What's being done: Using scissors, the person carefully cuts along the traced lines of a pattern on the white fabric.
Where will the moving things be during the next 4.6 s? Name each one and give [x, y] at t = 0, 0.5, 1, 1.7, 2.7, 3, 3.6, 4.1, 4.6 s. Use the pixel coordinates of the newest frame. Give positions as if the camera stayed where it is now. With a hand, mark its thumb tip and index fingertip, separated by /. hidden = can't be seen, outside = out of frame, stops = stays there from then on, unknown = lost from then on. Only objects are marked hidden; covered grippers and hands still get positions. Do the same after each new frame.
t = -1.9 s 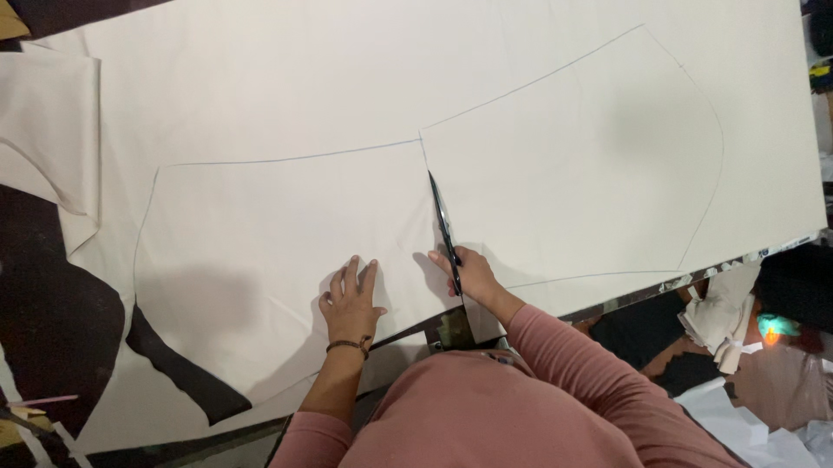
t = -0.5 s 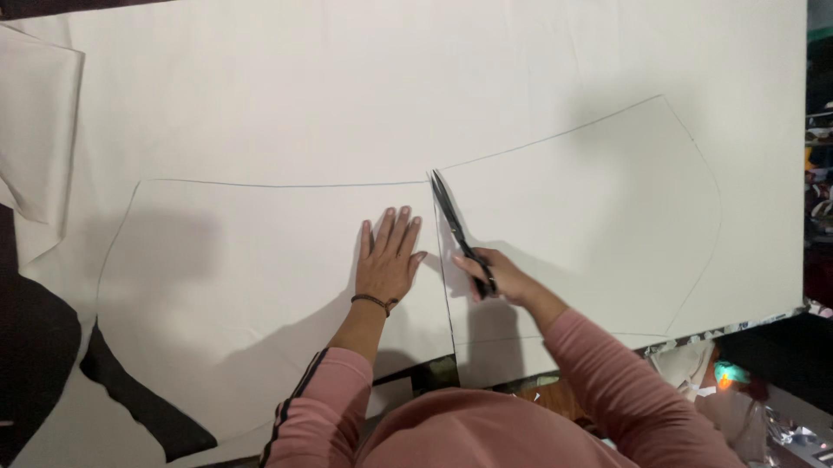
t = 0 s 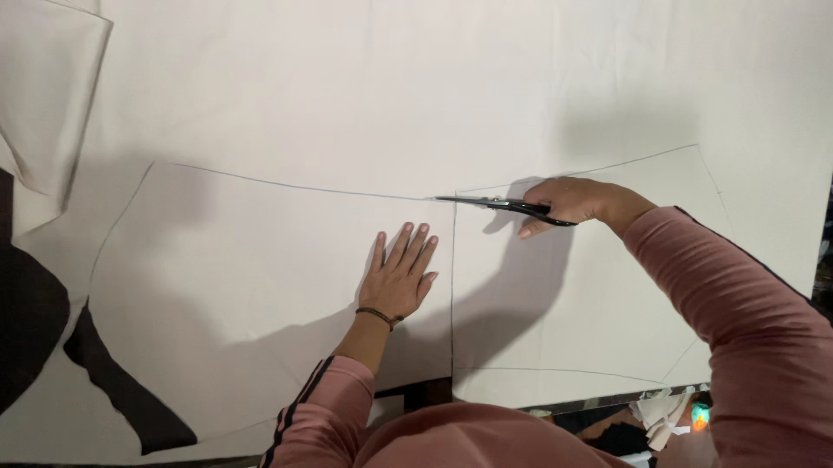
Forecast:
black tailor scissors: [505, 205] [493, 207] [470, 205] [444, 204] [369, 202] [343, 202] [297, 202] [282, 194] [258, 182]
left hand: [435, 275]/[436, 239] [433, 275]/[436, 240] [435, 274]/[437, 238] [433, 274]/[437, 239] [282, 245]/[240, 212] [284, 244]/[247, 210] stops
right hand: [517, 236]/[539, 221] [503, 236]/[529, 222] [484, 237]/[509, 223] [455, 234]/[483, 221] [374, 236]/[411, 227] [342, 238]/[381, 226] [285, 245]/[329, 229] [285, 230]/[326, 217] [264, 218]/[307, 205]

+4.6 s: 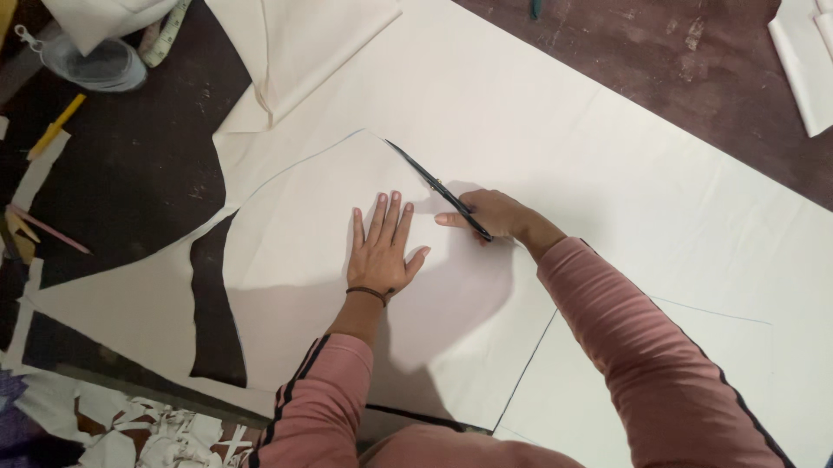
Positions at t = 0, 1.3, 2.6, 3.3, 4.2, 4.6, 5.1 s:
black tailor scissors: [442, 191] [419, 115] [375, 125] [351, 136] [325, 141] [312, 146] [293, 157]
left hand: [427, 250]/[411, 204] [405, 208]/[392, 172] [403, 210]/[393, 170] [403, 210]/[394, 170] [400, 208]/[386, 170] stops
right hand: [435, 223]/[468, 228] [444, 143]/[464, 118] [405, 150]/[420, 121] [384, 154]/[396, 130] [359, 159]/[368, 131] [346, 159]/[351, 131] [326, 172]/[329, 141]

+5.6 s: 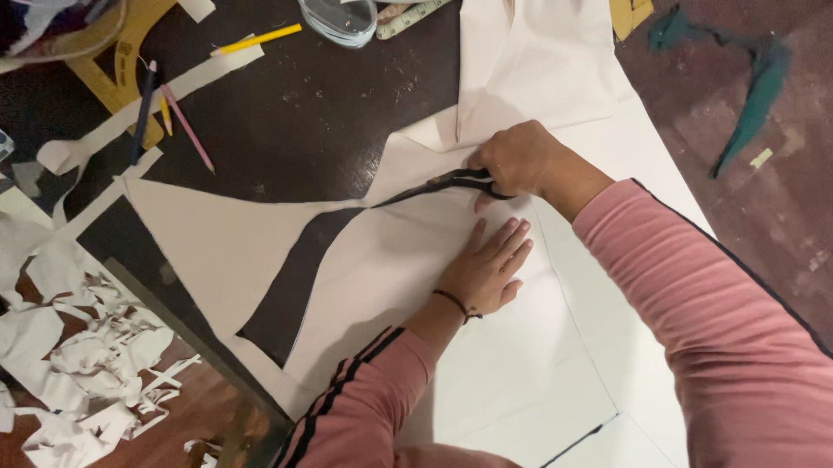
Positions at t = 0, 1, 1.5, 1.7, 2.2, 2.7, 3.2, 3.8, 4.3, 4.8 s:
black tailor scissors: [445, 182] [454, 413] [404, 407] [417, 403] [466, 412] [488, 412] [489, 404] [495, 411] [476, 461] [479, 449]
white fabric pattern piece: [456, 344] [451, 321] [455, 336] [466, 359] [485, 368] [491, 377] [493, 379] [470, 367] [445, 322] [462, 326]
left hand: [516, 283]/[530, 244] [321, 309]/[303, 302] [337, 322]/[333, 315] [360, 341]/[361, 328] [405, 351]/[407, 335] [425, 348]/[423, 329] [427, 338]/[424, 321] [390, 336]/[389, 318] [307, 340]/[298, 291] [327, 318]/[335, 307]
right hand: [475, 210]/[489, 181] [442, 460]/[473, 462] [396, 466]/[441, 452] [408, 460]/[453, 447] [462, 461]/[500, 467] [489, 456]/outside [492, 451]/[518, 464] [466, 448]/[503, 463] outside outside

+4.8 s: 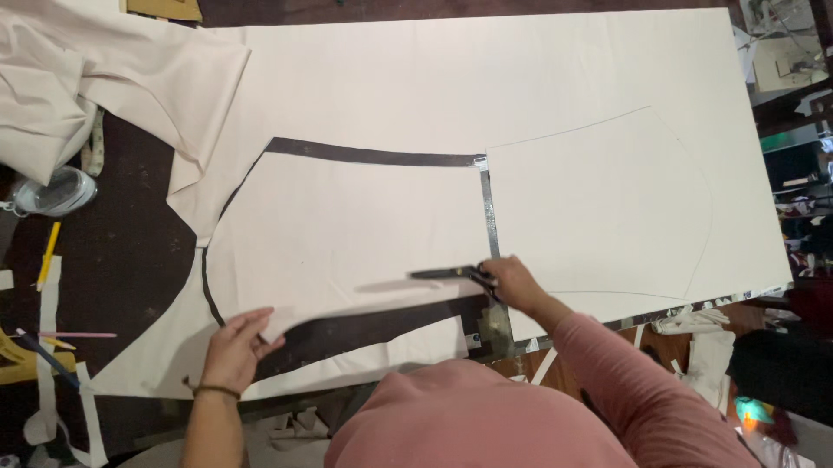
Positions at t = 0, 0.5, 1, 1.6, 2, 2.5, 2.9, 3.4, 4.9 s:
black tailor scissors: [462, 273] [424, 232] [391, 282] [436, 310] [597, 261] [634, 226] [629, 267] [551, 293] [574, 359]
white fabric pattern piece: [351, 234] [345, 216] [374, 194] [415, 203] [551, 34] hidden hidden hidden hidden
large white fabric sheet: [534, 124] [534, 124] [534, 124] [534, 124] [534, 124] [534, 124] [549, 140] [486, 153] [451, 159]
left hand: [263, 318]/[266, 310] [247, 268]/[210, 264] [297, 225]/[281, 208] [378, 220]/[370, 213] [561, 18]/outside unknown
right hand: [490, 286]/[485, 278] [409, 265]/[431, 270] [381, 309]/[399, 316] [446, 341]/[466, 339] [602, 289]/[622, 287] [633, 250]/[650, 255] [649, 299]/[646, 271] [566, 331]/[575, 292] [561, 364]/[554, 377]

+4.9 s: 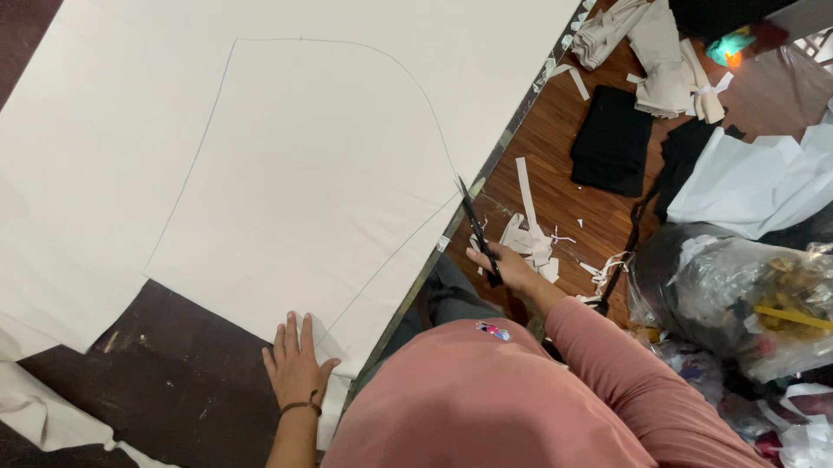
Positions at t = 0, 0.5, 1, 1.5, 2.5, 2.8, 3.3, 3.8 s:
black tailor scissors: [478, 231] [472, 217] [466, 205] [464, 186] [458, 159] [453, 144] [449, 118] [444, 96]
left hand: [336, 360]/[307, 316] [335, 362]/[307, 316] [335, 364]/[308, 317] [333, 363]/[316, 313] [346, 354]/[315, 311] [346, 354]/[314, 310] [347, 360]/[314, 315] [361, 325]/[337, 290]
right hand: [467, 250]/[476, 260] [459, 236]/[471, 250] [451, 220]/[463, 229] [448, 206]/[461, 215] [445, 176]/[461, 196] [440, 164]/[464, 181] [439, 136]/[461, 155] [439, 115]/[460, 135]

